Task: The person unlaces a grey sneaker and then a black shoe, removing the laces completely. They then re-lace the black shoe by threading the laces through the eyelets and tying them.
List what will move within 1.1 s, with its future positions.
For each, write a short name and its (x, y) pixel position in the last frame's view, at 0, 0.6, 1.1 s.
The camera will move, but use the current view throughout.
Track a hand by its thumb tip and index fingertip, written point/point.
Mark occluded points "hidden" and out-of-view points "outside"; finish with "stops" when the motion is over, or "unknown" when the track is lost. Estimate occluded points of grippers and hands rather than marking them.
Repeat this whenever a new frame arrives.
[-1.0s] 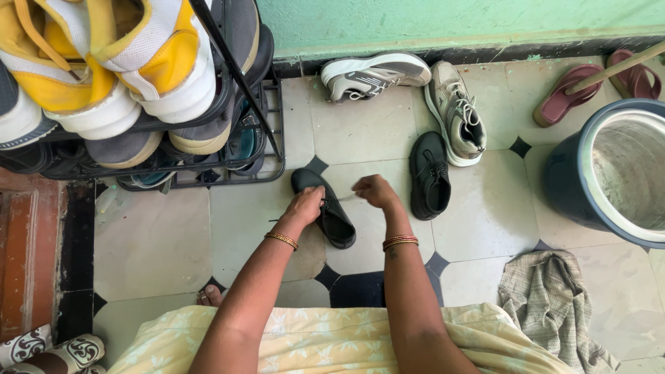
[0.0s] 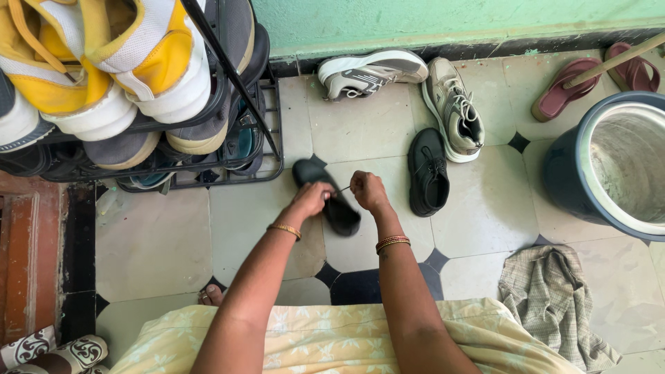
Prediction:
right hand: (362, 190)/(355, 190) (369, 174)/(367, 180) (361, 174)/(356, 173)

